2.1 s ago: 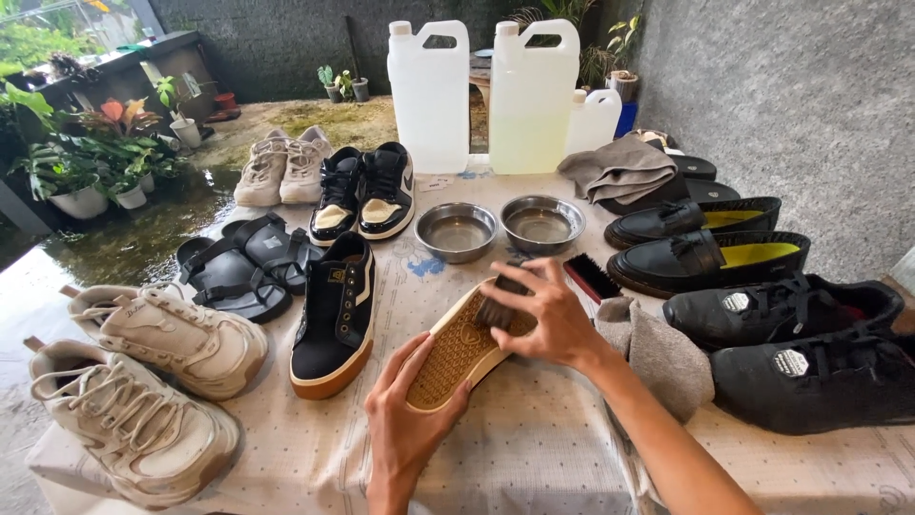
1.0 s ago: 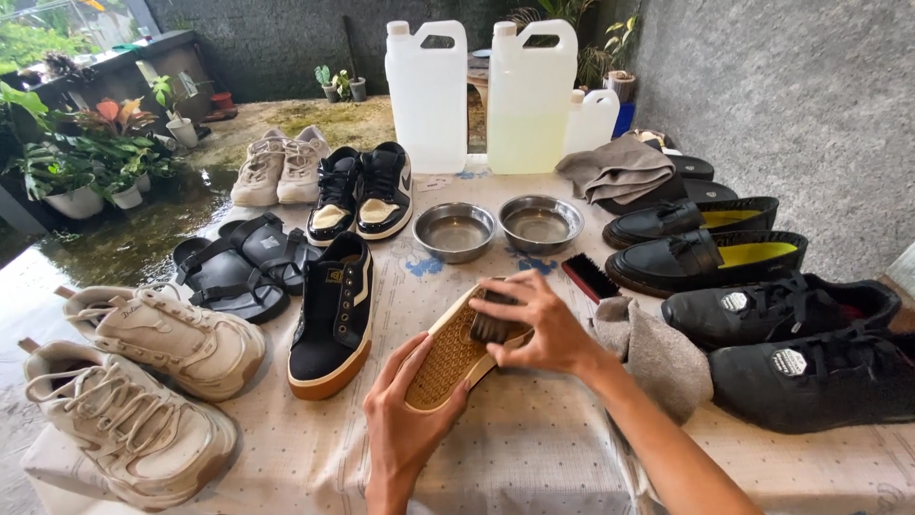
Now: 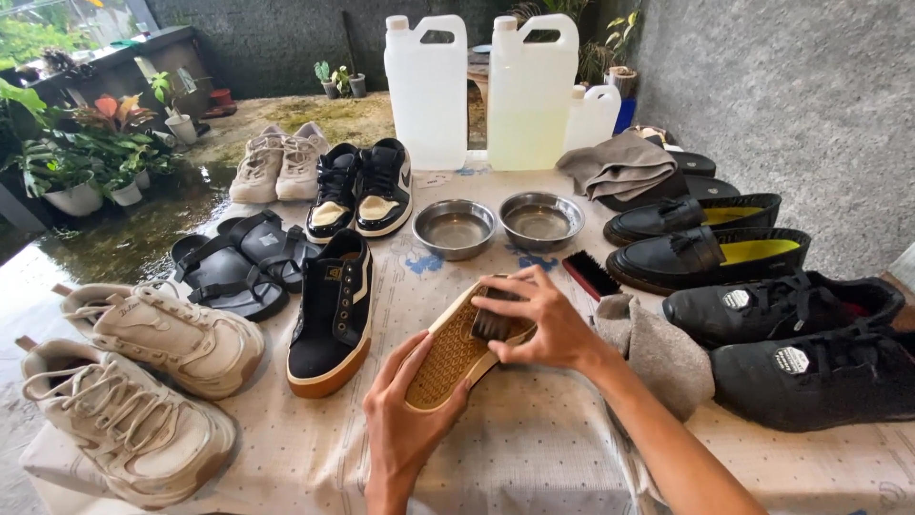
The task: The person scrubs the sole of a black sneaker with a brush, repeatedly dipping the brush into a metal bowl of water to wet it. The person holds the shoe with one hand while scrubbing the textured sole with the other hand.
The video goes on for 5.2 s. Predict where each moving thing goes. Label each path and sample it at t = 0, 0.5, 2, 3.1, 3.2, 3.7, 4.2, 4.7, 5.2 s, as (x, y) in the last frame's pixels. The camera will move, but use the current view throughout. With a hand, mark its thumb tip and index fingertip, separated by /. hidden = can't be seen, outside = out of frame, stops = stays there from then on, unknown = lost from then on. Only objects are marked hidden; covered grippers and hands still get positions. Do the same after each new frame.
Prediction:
small dark scrubbing brush: (497, 313) (508, 290) (490, 300) (516, 311) (501, 295) (489, 300) (494, 301) (502, 310) (511, 309)
right hand: (491, 346)/(474, 299) (490, 319)/(487, 272) (476, 337)/(472, 286) (506, 345)/(491, 301) (486, 327)/(482, 280) (484, 332)/(473, 287) (488, 330)/(481, 285) (496, 344)/(481, 300) (511, 343)/(492, 299)

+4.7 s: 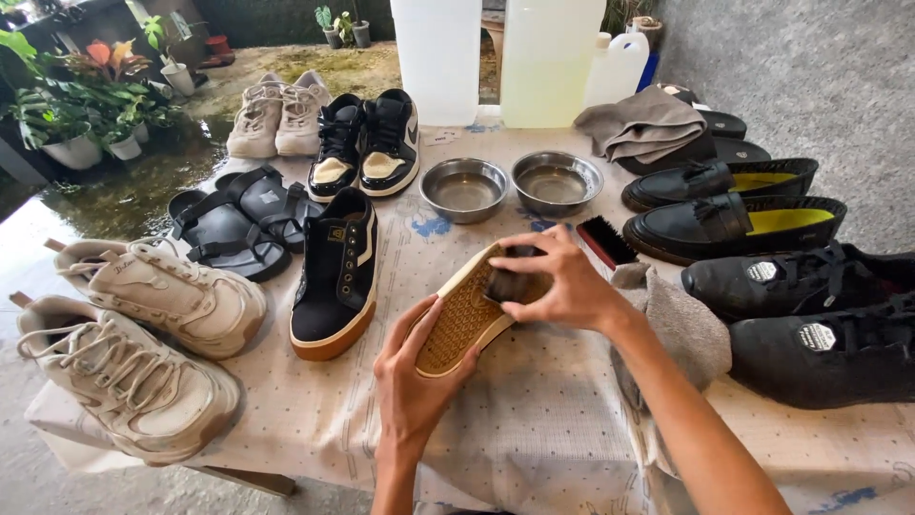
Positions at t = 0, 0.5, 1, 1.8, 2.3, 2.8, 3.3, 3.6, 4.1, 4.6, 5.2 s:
small dark scrubbing brush: (513, 276) (522, 275) (514, 267) (515, 272) (513, 260) (508, 256) (498, 268) (519, 254) (512, 258) (512, 255) (516, 245)
right hand: (506, 311)/(492, 264) (521, 311)/(503, 264) (504, 302)/(495, 253) (508, 308)/(496, 265) (498, 295)/(496, 248) (493, 293)/(486, 245) (487, 306)/(480, 254) (503, 285)/(502, 233) (494, 292)/(491, 244) (494, 279)/(503, 233) (492, 267)/(504, 225)

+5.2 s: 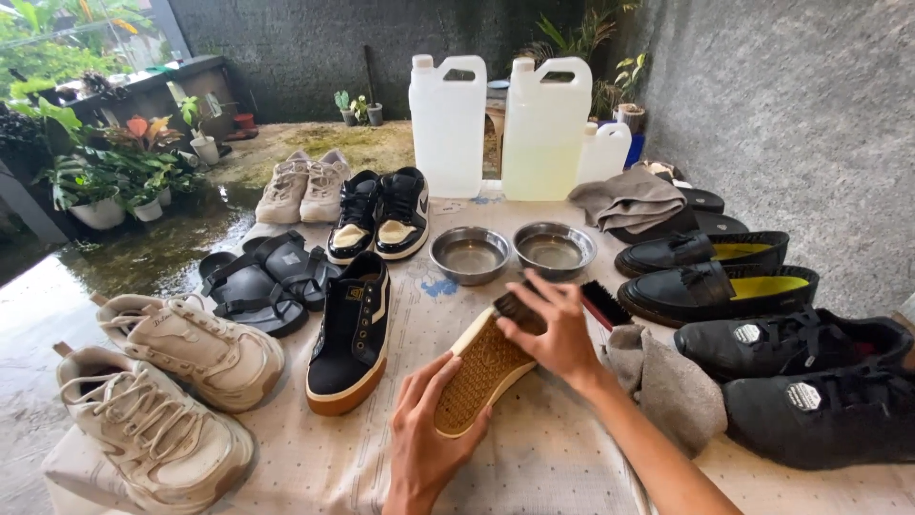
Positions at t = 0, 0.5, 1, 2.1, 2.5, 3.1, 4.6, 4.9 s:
black sneaker with gum sole: (483, 368) (481, 360) (472, 353) (478, 352) (476, 349) (466, 347) (471, 350) (473, 350)
small dark scrubbing brush: (519, 303) (527, 325) (522, 336) (546, 322) (544, 302) (452, 242) (459, 239) (464, 239)
left hand: (486, 409)/(458, 357) (479, 403)/(454, 352) (472, 391)/(444, 346) stops
right hand: (498, 323)/(508, 285) (514, 350)/(512, 308) (513, 364)/(506, 321) (537, 343)/(535, 307) (530, 318)/(536, 285) (436, 253)/(449, 237) (443, 253)/(461, 233) (449, 250)/(461, 237)

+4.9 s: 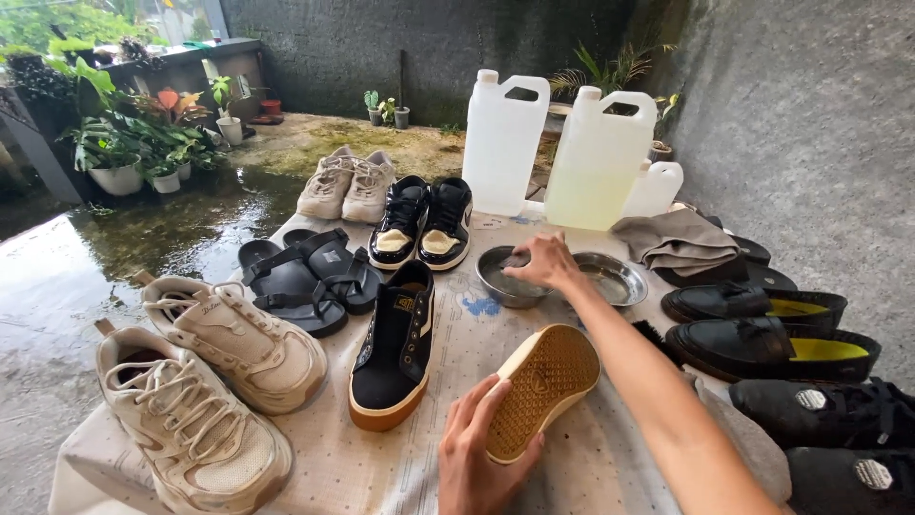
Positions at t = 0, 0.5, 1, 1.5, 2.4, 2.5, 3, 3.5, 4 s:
small dark scrubbing brush: (516, 262) (518, 260) (516, 248) (531, 200) (522, 253) (527, 242) (530, 267) (633, 97) (573, 168)
right hand: (500, 271)/(512, 259) (499, 269)/(510, 252) (499, 251)/(511, 238) (514, 205)/(528, 189) (505, 260)/(520, 247) (507, 247)/(511, 234) (518, 284)/(522, 257) (609, 96)/(629, 98) (554, 171)/(562, 150)

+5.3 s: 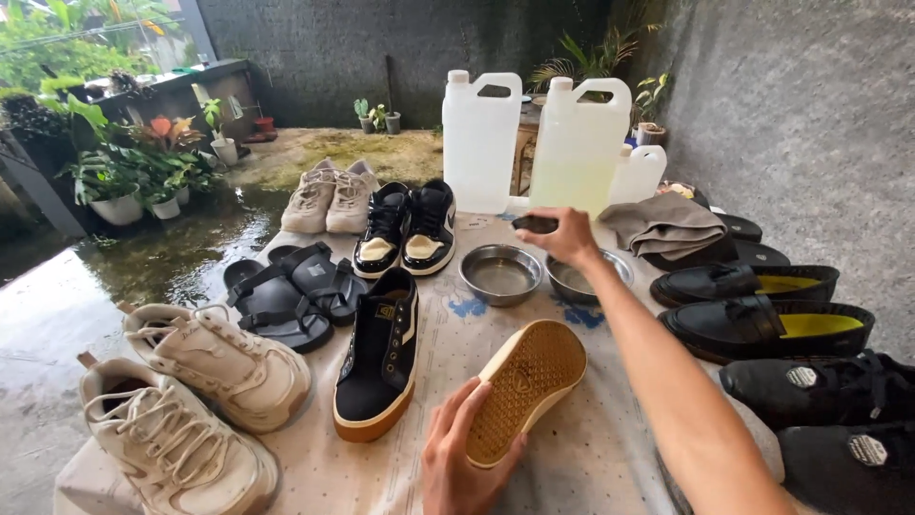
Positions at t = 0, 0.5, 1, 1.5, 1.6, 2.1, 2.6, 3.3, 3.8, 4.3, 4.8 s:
small dark scrubbing brush: (536, 223) (573, 259) (573, 264) (576, 245) (584, 217) (586, 238) (638, 135) (629, 163) (597, 217) (595, 228) (622, 179)
right hand: (516, 234)/(525, 217) (559, 263)/(575, 251) (560, 272)/(576, 258) (561, 252)/(574, 248) (569, 230)/(583, 223) (570, 250)/(586, 230) (613, 135)/(632, 118) (608, 162)/(618, 153) (580, 227)/(592, 208) (578, 234)/(587, 223) (605, 178)/(616, 170)

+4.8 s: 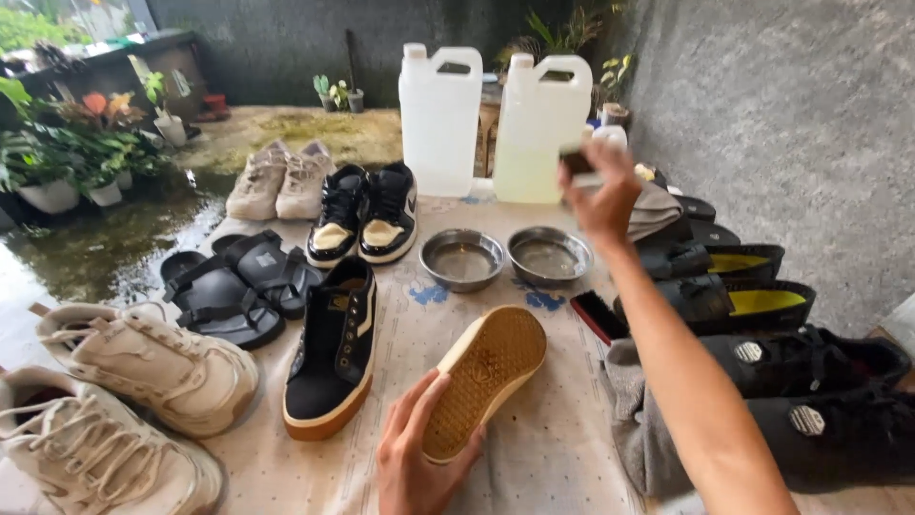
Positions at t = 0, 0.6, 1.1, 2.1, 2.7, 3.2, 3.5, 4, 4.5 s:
small dark scrubbing brush: (578, 162) (593, 186) (575, 191) (516, 316) (505, 336) (524, 318) (531, 316) (513, 339) (516, 327)
right hand: (561, 161)/(572, 153) (568, 194)/(590, 170) (561, 186)/(567, 177) (497, 329)/(507, 296) (492, 359)/(493, 317) (506, 331)/(514, 298) (515, 327)/(524, 298) (493, 359)/(495, 317) (494, 345)/(503, 310)

